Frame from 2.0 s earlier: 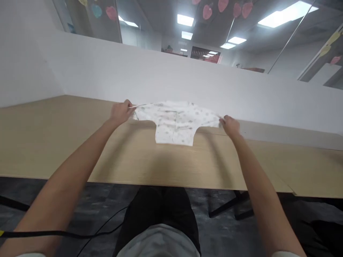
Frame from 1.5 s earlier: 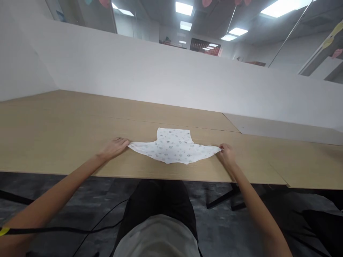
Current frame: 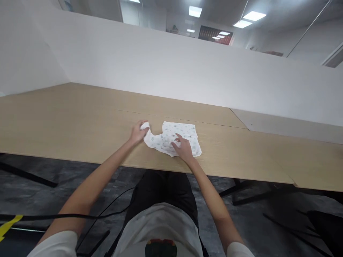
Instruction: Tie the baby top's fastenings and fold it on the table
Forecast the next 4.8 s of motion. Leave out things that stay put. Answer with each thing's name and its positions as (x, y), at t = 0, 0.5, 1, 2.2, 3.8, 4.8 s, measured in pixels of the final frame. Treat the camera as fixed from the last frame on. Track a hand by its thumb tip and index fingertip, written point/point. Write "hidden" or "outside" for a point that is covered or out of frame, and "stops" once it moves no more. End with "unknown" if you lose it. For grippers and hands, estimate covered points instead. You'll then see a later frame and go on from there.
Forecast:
left hand: (149, 128)/(148, 122) (185, 144)/(189, 139) (189, 149)/(192, 143) (159, 123)/(161, 123) (155, 125)/(158, 128) (161, 128)/(161, 126)
right hand: (174, 142)/(175, 135) (209, 142)/(212, 136) (204, 145)/(202, 143) (196, 132)/(194, 130) (203, 131)/(201, 131) (192, 132)/(191, 132)

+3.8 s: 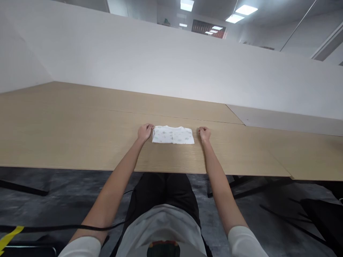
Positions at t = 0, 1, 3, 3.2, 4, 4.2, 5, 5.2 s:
white patterned baby top: (173, 135) (173, 135) (174, 143) stops
left hand: (151, 125)/(154, 128) (157, 128)/(157, 126) (134, 129)/(136, 125) (134, 126)/(138, 124) (174, 131)/(175, 131) stops
right hand: (201, 129)/(198, 128) (189, 130)/(188, 130) (215, 132)/(213, 129) unknown

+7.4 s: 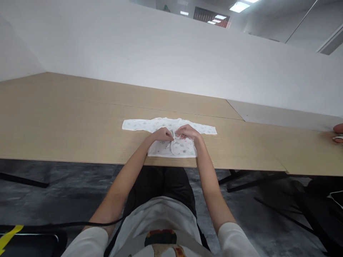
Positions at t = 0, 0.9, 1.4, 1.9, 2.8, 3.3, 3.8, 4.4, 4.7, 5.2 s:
left hand: (174, 140)/(171, 141) (172, 142)/(173, 141) (174, 143)/(173, 139) (172, 132)/(169, 130) (172, 126)/(174, 124) (172, 125)/(174, 124) (173, 123)/(174, 123) (171, 124)/(173, 121) (171, 125)/(172, 122) (168, 128)/(171, 128)
right hand: (176, 133)/(177, 134) (174, 140)/(177, 141) (174, 140)/(177, 142) (177, 126)/(180, 127) (177, 126)/(175, 125) (176, 125)/(174, 127) (174, 125)/(173, 126) (174, 126)/(174, 128) (175, 126)/(176, 129) (177, 126)/(174, 126)

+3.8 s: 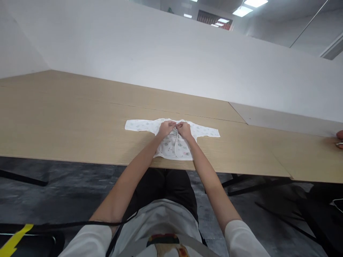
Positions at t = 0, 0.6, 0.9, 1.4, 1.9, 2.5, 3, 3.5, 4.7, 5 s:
left hand: (176, 125)/(177, 124) (174, 126)/(176, 123) (174, 126)/(175, 123) (171, 129)/(174, 129) (176, 133)/(178, 133) (175, 131)/(178, 129) (175, 131)/(178, 129) (176, 138)/(175, 140) (176, 141)/(177, 139) (176, 141)/(177, 139)
right hand: (177, 127)/(176, 127) (177, 127)/(177, 130) (178, 128)/(179, 130) (180, 127)/(177, 128) (179, 133)/(179, 135) (180, 133)/(179, 134) (179, 134)/(179, 135) (178, 133)/(182, 137) (180, 143)/(181, 143) (178, 143)/(179, 143)

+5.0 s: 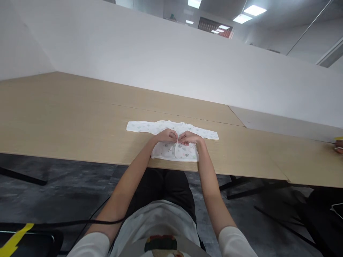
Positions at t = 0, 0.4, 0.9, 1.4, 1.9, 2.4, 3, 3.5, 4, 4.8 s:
white patterned baby top: (175, 141) (175, 142) (175, 141) (175, 141) (174, 141) (174, 140) (180, 104) (175, 139) stops
left hand: (175, 142)/(177, 140) (174, 143)/(178, 142) (176, 143)/(177, 142) (176, 144)/(177, 143) (175, 145)/(176, 138) (153, 127)/(153, 125) (140, 92)/(137, 93) (128, 135)/(131, 132) (131, 131)/(132, 127) (129, 134)/(130, 129)

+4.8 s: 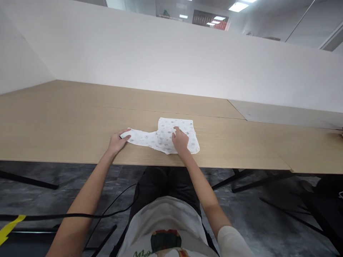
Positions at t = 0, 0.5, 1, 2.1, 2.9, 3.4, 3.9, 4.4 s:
left hand: (130, 135)/(131, 130) (133, 132)/(133, 128) (183, 140)/(189, 135) (163, 147)/(167, 147) (156, 147)/(160, 147) (152, 134)/(155, 133) (156, 128)/(157, 127) (151, 124)/(154, 124)
right hand: (175, 133)/(174, 128) (161, 169)/(156, 170) (173, 185)/(167, 187) (187, 145)/(186, 147) (201, 151)/(194, 150) (203, 138)/(198, 136) unknown

